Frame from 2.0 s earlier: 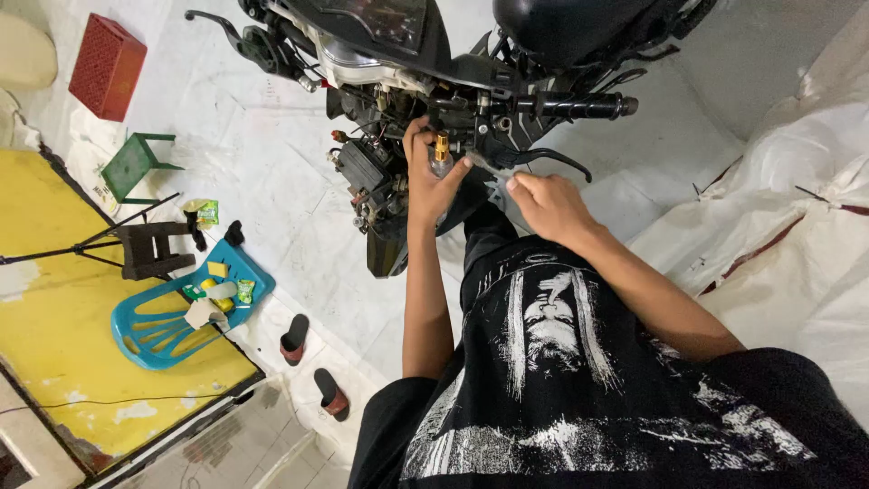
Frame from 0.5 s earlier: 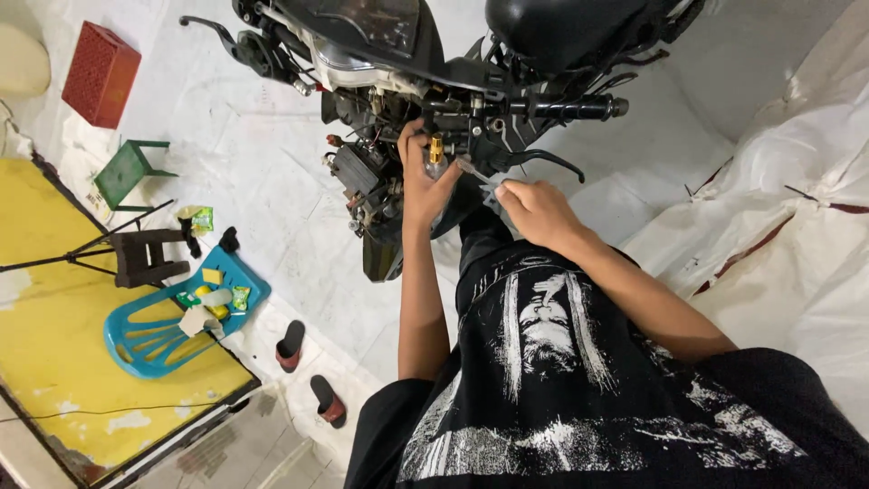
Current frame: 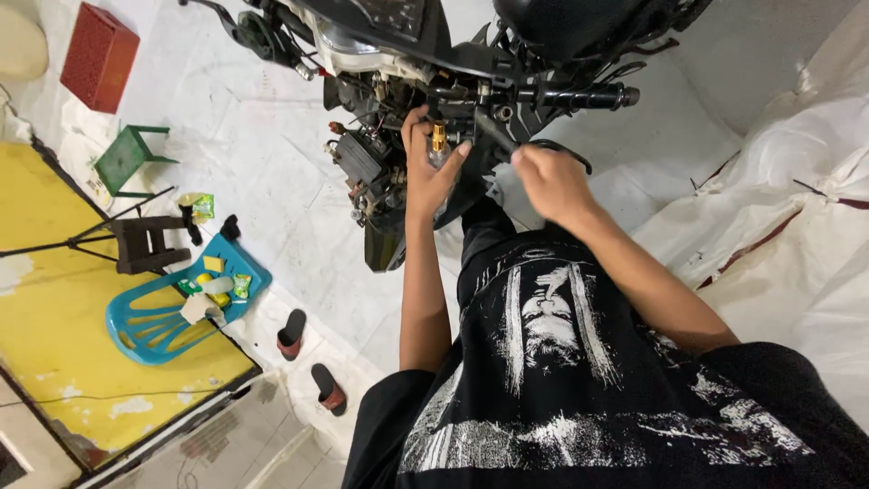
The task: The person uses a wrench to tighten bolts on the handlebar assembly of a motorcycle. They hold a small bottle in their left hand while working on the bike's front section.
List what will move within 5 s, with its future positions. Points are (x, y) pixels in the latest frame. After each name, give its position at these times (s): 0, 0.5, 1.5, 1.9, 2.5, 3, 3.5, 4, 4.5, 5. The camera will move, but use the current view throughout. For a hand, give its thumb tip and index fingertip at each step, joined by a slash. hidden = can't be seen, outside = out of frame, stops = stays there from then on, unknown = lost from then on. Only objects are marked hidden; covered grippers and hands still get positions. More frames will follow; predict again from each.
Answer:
silver metal wrench: (505, 141) (503, 146) (509, 141) (491, 168) (495, 155) (493, 158) (510, 139) (496, 155) (496, 161) (507, 142)
right hand: (515, 159)/(519, 168) (512, 164)/(517, 176) (521, 157)/(528, 173) (504, 182)/(512, 192) (509, 172)/(514, 181) (503, 176)/(513, 187) (522, 155)/(533, 168) (511, 170)/(521, 182) (509, 178)/(517, 190) (518, 159)/(523, 173)

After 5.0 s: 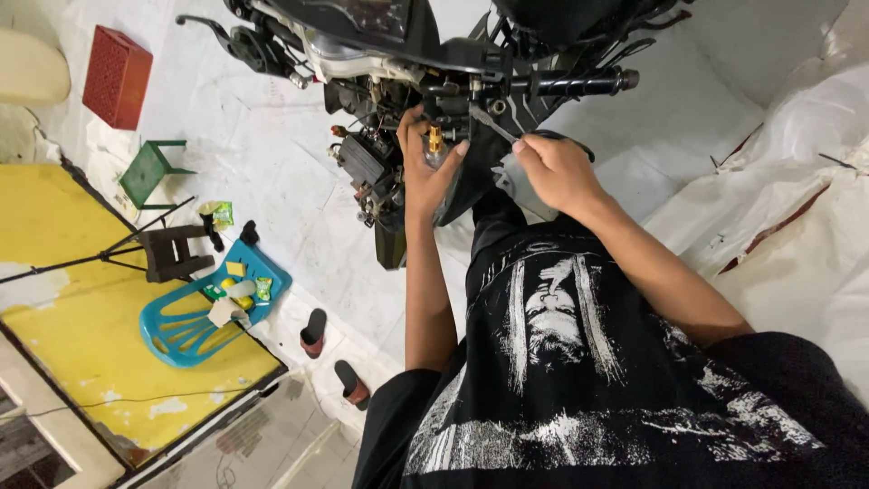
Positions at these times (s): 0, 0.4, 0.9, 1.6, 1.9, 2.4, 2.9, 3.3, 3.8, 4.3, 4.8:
silver metal wrench: (502, 132) (494, 149) (503, 131) (487, 160) (489, 159) (505, 131) (490, 156) (505, 130) (486, 163) (506, 135) (505, 122)
small clear bottle with gold spray top: (434, 149) (435, 150) (435, 149) (435, 149) (436, 150) (436, 149) (437, 148) (437, 147) (437, 147) (436, 171) (476, 216)
left hand: (465, 142)/(435, 123) (465, 142)/(436, 124) (466, 142)/(438, 127) (464, 142)/(438, 127) (467, 142)/(439, 126) (467, 141)/(439, 125) (465, 139)/(438, 125) (466, 138)/(437, 122) (467, 139)/(439, 126) (464, 161)/(419, 144) (462, 192)/(482, 190)
right hand: (515, 148)/(522, 163) (507, 163)/(518, 179) (516, 150)/(522, 161) (503, 176)/(507, 184) (503, 175)/(506, 182) (522, 146)/(529, 157) (505, 174)/(508, 174) (521, 145)/(532, 158) (502, 174)/(508, 183) (521, 156)/(523, 160) (519, 141)/(526, 152)

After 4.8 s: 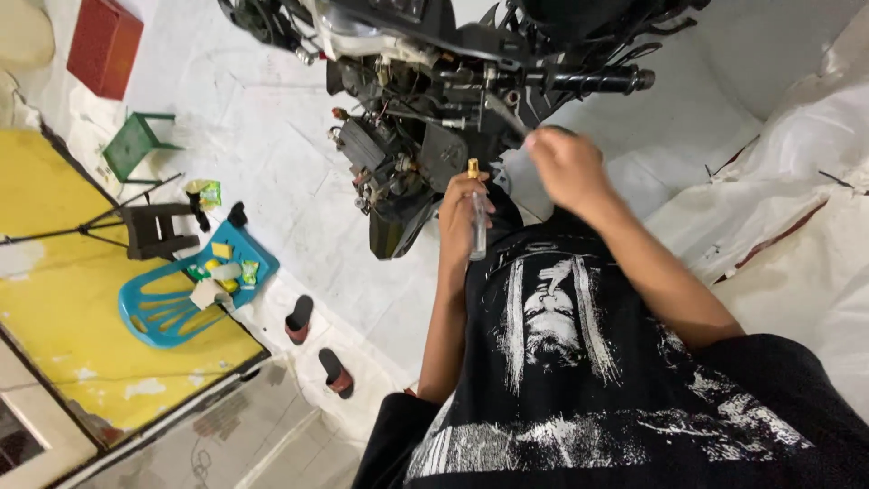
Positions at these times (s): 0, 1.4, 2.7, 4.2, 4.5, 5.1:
silver metal wrench: (516, 124) (529, 128) (559, 142) (563, 159) (558, 163) (545, 159)
small clear bottle with gold spray top: (477, 215) (444, 192) (422, 164) (447, 160) stops
left hand: (465, 189)/(485, 189) (462, 170)/(433, 156) (432, 140)/(418, 123) (466, 160)/(455, 148) stops
right hand: (529, 144)/(533, 156) (550, 145)/(548, 166) (573, 173)/(562, 161) (563, 174)/(567, 177) (565, 166)/(575, 172) (560, 164)/(565, 167)

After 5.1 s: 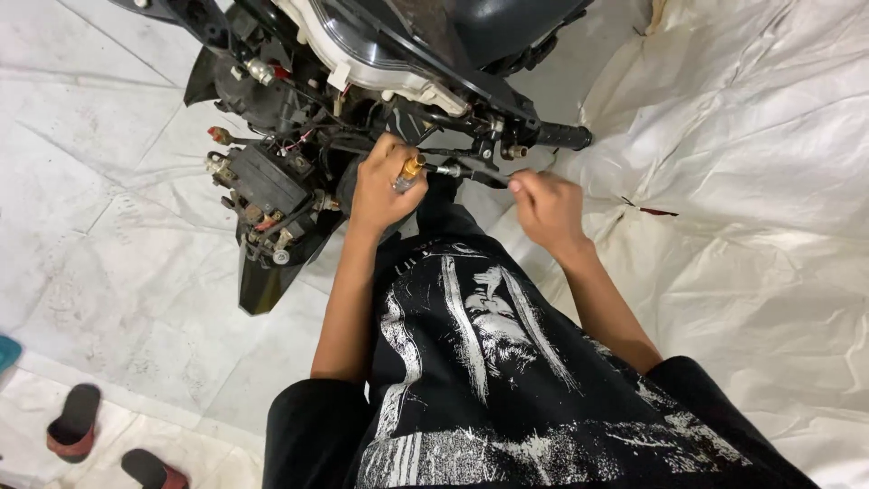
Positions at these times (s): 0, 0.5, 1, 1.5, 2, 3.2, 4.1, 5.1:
silver metal wrench: (497, 177) (483, 190) (496, 173) (511, 163) (492, 176) (488, 169) (496, 170) (489, 180)
right hand: (515, 181)/(515, 184) (496, 196)/(497, 202) (514, 175)/(514, 179) (523, 161)/(519, 178) (509, 176)/(510, 190) (503, 178)/(502, 189) (509, 175)/(503, 194) (499, 188)/(499, 193)

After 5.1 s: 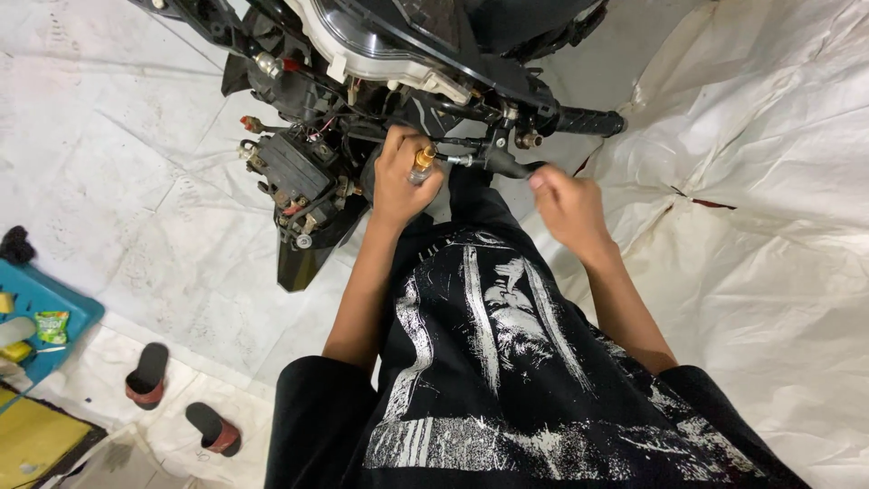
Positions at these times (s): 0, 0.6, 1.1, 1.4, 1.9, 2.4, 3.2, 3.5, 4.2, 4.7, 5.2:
silver metal wrench: (523, 170) (520, 160) (508, 171) (496, 165) (518, 179) (531, 189) (504, 192) (506, 195) (509, 199) (473, 202) (490, 187)
small clear bottle with gold spray top: (421, 166) (410, 161) (405, 150) (403, 153) (404, 155) (404, 158) (403, 161) (402, 162) (406, 160) stops
left hand: (437, 161)/(432, 153) (428, 151)/(423, 143) (424, 144)/(421, 138) (423, 150)/(418, 147) (423, 151)/(419, 144) (425, 155)/(419, 147) (423, 158)/(416, 151) (424, 156)/(416, 149) (425, 153)/(419, 145) stops
right hand: (532, 178)/(533, 184) (538, 172)/(540, 184) (513, 180)/(517, 195) (493, 187)/(494, 197) (512, 194)/(505, 208) (529, 197)/(512, 203) (502, 192)/(490, 193) (515, 185)/(497, 186) (511, 197)/(491, 201) (475, 199)/(460, 209) (488, 197)/(476, 210)

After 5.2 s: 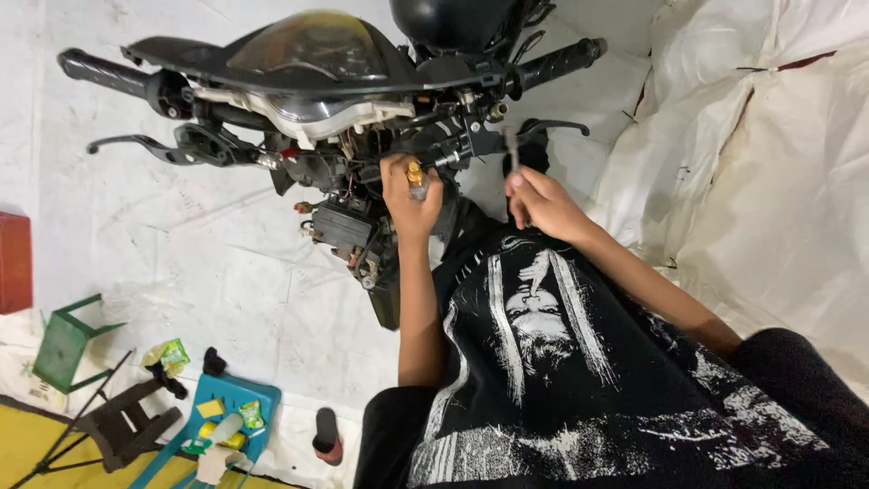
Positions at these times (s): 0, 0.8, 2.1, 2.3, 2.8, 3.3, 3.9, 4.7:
silver metal wrench: (515, 166) (524, 166) (500, 148) (500, 150) (495, 135) (524, 140) (556, 136) (541, 141)
right hand: (516, 176)/(511, 193) (532, 181)/(525, 193) (513, 170)/(518, 183) (513, 170)/(515, 182) (503, 156)/(511, 173) (532, 163)/(535, 182) (559, 156)/(558, 176) (545, 162)/(550, 183)

